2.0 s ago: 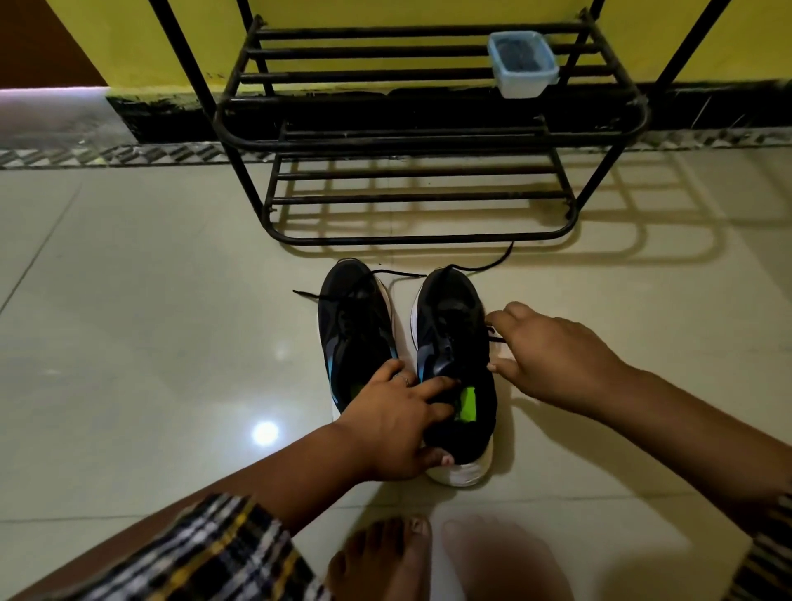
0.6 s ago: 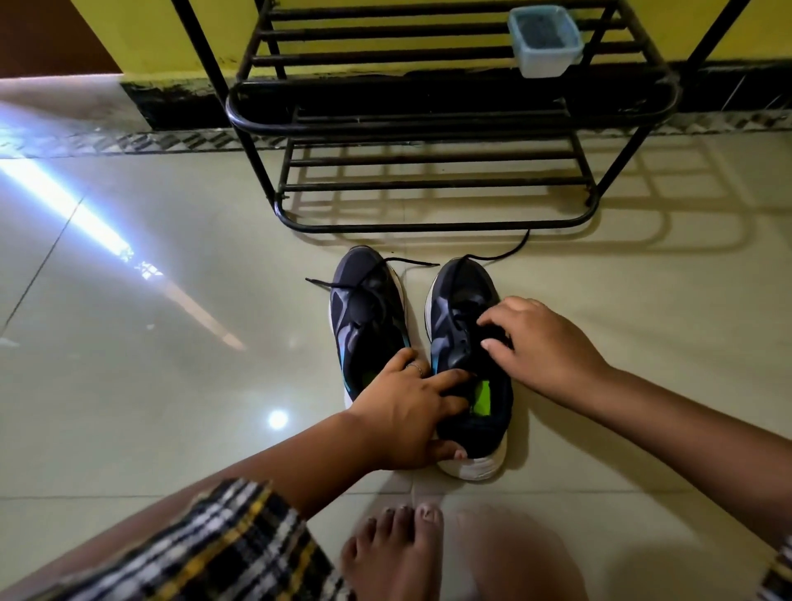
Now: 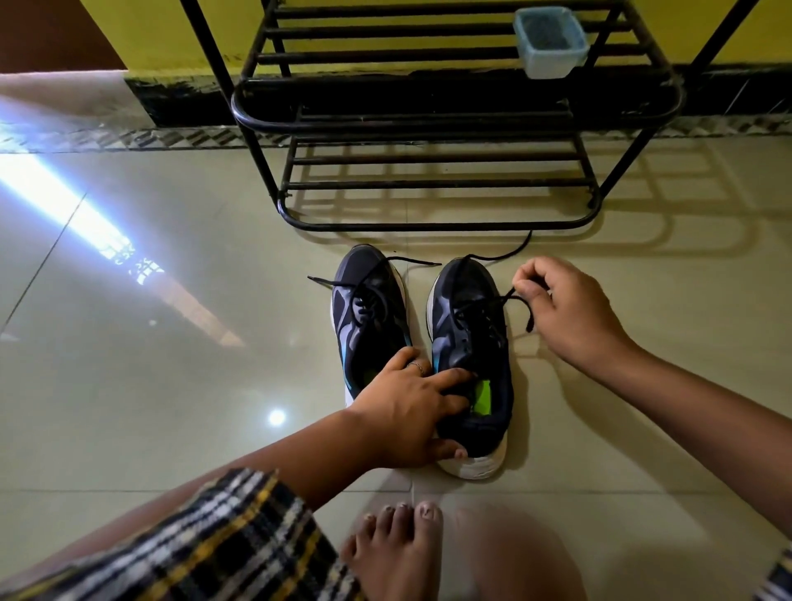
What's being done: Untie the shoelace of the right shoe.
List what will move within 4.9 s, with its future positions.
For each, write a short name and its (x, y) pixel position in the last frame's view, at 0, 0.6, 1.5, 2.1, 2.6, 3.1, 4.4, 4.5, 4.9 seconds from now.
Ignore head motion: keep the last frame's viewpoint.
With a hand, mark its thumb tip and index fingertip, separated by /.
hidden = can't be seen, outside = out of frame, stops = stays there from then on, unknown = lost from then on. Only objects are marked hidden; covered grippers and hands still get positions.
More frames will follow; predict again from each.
black shoelace: (505, 300) (499, 311) (498, 313) (486, 310) (487, 321) (498, 304) (507, 317) (507, 317) (483, 321)
right hand: (519, 279)/(516, 289) (496, 312)/(498, 284) (498, 344)/(512, 315) (494, 358)/(471, 308) (481, 333)/(486, 333) (495, 299)/(494, 289) (522, 310)/(534, 298) (495, 299)/(505, 278) (477, 326)/(476, 326)

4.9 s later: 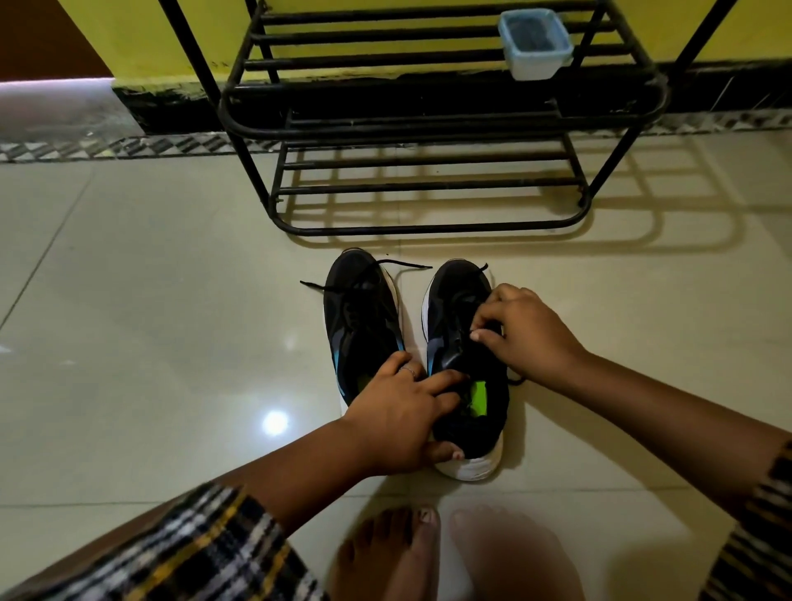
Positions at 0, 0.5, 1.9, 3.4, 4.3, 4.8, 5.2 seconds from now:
black shoelace: (474, 322) (517, 325) (478, 313) (494, 320) (498, 328) (511, 339) (477, 329)
right hand: (470, 327)/(469, 327) (549, 302)/(549, 307) (481, 339)/(464, 295) (479, 301)/(477, 316) (490, 334)/(507, 345) (493, 318)/(489, 301) (473, 349)/(466, 325)

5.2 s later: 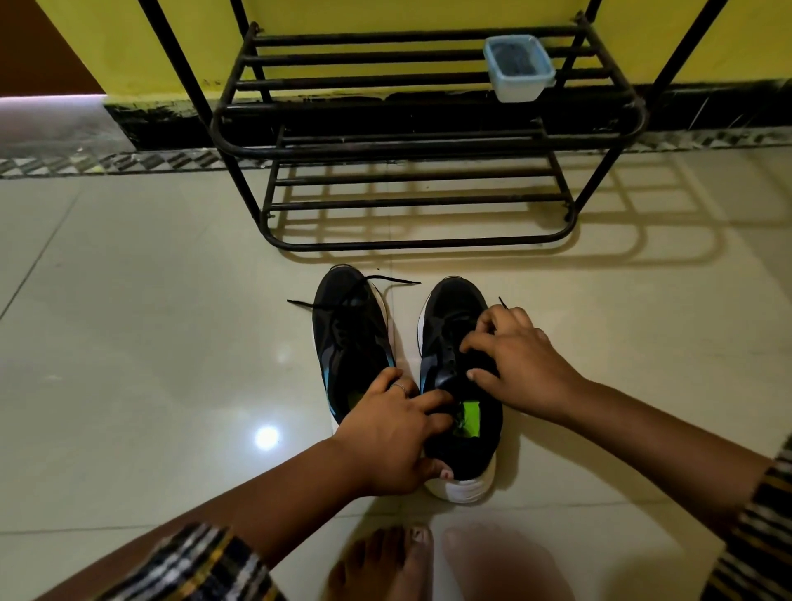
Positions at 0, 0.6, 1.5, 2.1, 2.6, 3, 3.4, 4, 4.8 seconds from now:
black sneaker with white sole: (459, 378) (458, 349) (460, 379) (457, 377) (455, 377) (456, 379) (457, 381) (458, 396) (460, 395)
black shoelace: (468, 344) (501, 339) (504, 361) (503, 338) (501, 348) (501, 356) (501, 356) (503, 311) (487, 330)
left hand: (453, 463)/(452, 414) (455, 464)/(447, 419) (452, 464)/(453, 416) (453, 465)/(454, 416) (451, 463)/(453, 416) (451, 465)/(455, 418) (452, 470)/(454, 424) (452, 493)/(452, 447) (450, 478)/(459, 430)
right hand: (463, 365)/(457, 341) (452, 436)/(448, 437) (492, 346)/(508, 358) (490, 301)/(505, 312) (473, 315)/(480, 338) (485, 319)/(496, 236) (478, 371)/(457, 313) (483, 390)/(458, 380) (476, 324)/(507, 327)

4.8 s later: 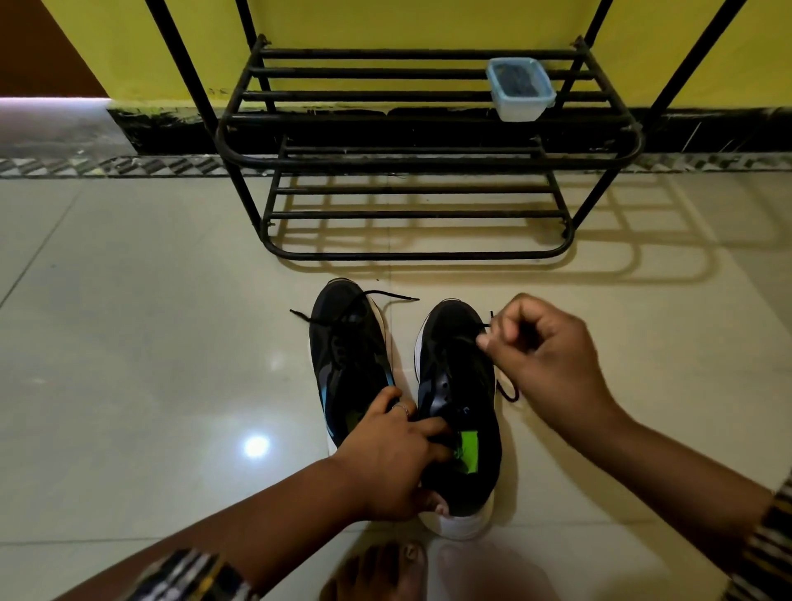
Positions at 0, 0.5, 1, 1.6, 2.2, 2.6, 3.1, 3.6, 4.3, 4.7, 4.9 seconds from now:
black sneaker with white sole: (458, 409) (459, 410) (462, 417) (471, 418) (470, 418) (470, 418) (469, 417) stops
black shoelace: (489, 347) (514, 335) (498, 325) (506, 357) (524, 355) (585, 303) (517, 345) (582, 334) (579, 333) (499, 344) (509, 338)
left hand: (446, 494)/(456, 445) (447, 495)/(459, 447) (452, 508)/(467, 456) (451, 504)/(464, 458) (453, 510)/(462, 460) (452, 511)/(461, 460) (449, 510)/(459, 462) (449, 512)/(457, 466) stops
right hand: (476, 339)/(508, 343) (537, 294)/(538, 290) (460, 366)/(452, 358) (503, 356)/(500, 359) (509, 321)/(518, 330) (625, 208)/(635, 209) (493, 350)/(491, 307) (464, 353)/(461, 346) (471, 363)/(474, 367) (490, 326)/(497, 330) (500, 288)/(509, 295)

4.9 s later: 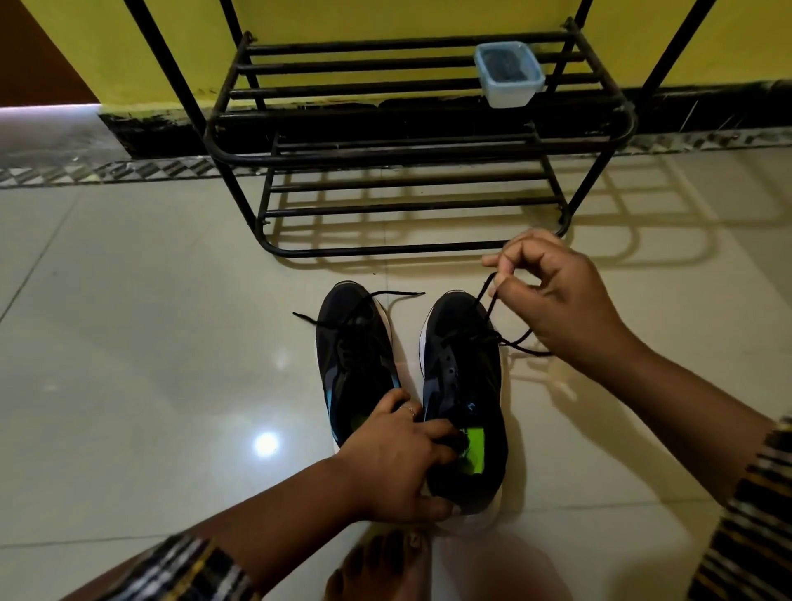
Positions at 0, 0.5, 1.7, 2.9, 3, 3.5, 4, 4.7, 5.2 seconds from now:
black sneaker with white sole: (463, 403) (462, 401) (467, 393) (473, 398) (474, 399) (474, 398) (474, 397) (474, 397) (485, 398)
black shoelace: (499, 325) (504, 297) (514, 364) (515, 326) (516, 325) (513, 335) (545, 366) (545, 300) (561, 314)
left hand: (453, 500)/(454, 456) (457, 499)/(457, 452) (483, 469)/(478, 387) (484, 471)/(483, 393) (483, 469)/(483, 395) (480, 469)/(482, 394) (482, 469)/(483, 395) (482, 470)/(482, 396) (482, 474)/(489, 400)
right hand: (491, 275)/(500, 282) (530, 205)/(533, 215) (495, 331)/(494, 336) (484, 361)/(481, 345) (485, 359)/(481, 343) (515, 283)/(509, 312) (501, 270)/(521, 295) (546, 222)/(553, 276) (594, 183)/(628, 249)

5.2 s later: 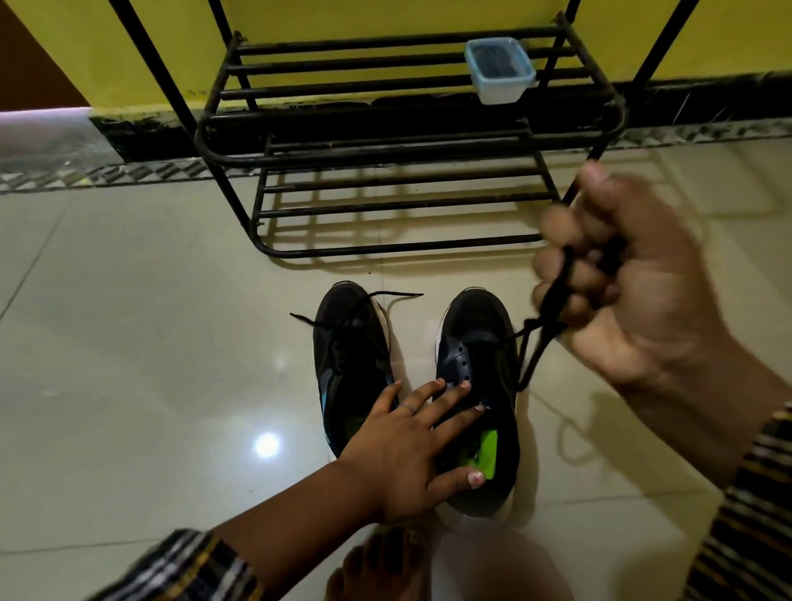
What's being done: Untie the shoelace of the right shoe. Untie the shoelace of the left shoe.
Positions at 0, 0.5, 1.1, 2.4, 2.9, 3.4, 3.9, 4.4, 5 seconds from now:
black sneaker with white sole: (480, 395) (475, 385) (473, 395) (471, 393) (457, 402) (500, 347) stops
black shoelace: (551, 310) (458, 425) (557, 350) hidden (617, 387) stops
black sneaker with white sole: (353, 367) (353, 367) (353, 367) (353, 367) (368, 377) (368, 401) (394, 427) (399, 428) (406, 429)
left hand: (478, 471)/(485, 397) (476, 467)/(457, 409) (479, 469)/(480, 395) (476, 467)/(478, 395) (405, 402)/(385, 345) (387, 431)/(347, 360) (389, 412)/(353, 354) (368, 414)/(374, 360) (405, 406)/(397, 403)
right hand: (581, 179)/(616, 244) (437, 318)/(484, 367) (533, 284)/(550, 316) unknown

